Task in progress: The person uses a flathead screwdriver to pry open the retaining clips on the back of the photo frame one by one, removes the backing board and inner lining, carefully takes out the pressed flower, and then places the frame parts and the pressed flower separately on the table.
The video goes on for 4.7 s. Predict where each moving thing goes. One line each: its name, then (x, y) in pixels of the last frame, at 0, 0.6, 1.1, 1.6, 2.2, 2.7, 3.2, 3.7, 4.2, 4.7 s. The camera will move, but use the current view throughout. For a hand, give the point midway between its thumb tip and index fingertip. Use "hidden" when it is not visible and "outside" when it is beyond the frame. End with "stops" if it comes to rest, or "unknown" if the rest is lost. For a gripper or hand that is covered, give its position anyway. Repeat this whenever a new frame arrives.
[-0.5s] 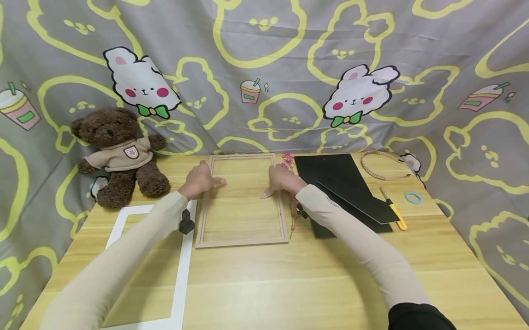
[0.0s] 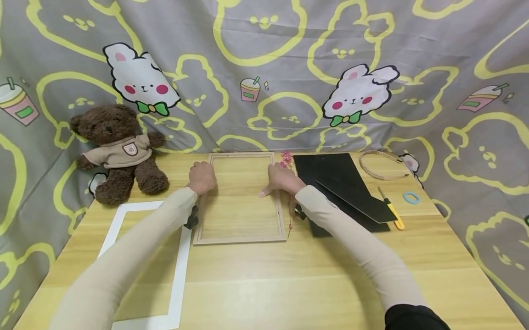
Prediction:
clear plastic sheet: (241, 195) (241, 191) (240, 191) (241, 192) (242, 191) (242, 191) (243, 192) (242, 187) (245, 189) (256, 193)
left hand: (206, 180) (210, 171) (207, 161) (210, 169) (214, 172) (217, 170) (225, 167) (216, 150) (213, 153) (214, 169)
right hand: (265, 186) (266, 179) (266, 179) (265, 181) (268, 179) (268, 180) (266, 178) (267, 174) (275, 168) (287, 177)

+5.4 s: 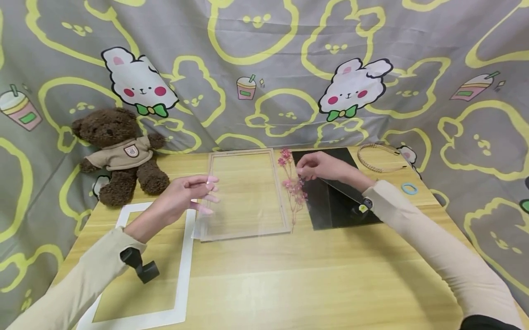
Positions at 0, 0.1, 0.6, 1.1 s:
clear plastic sheet: (257, 199) (259, 202) (268, 222) (280, 253)
left hand: (214, 183) (212, 182) (213, 205) (215, 223)
right hand: (298, 173) (305, 169) (317, 175) (324, 209)

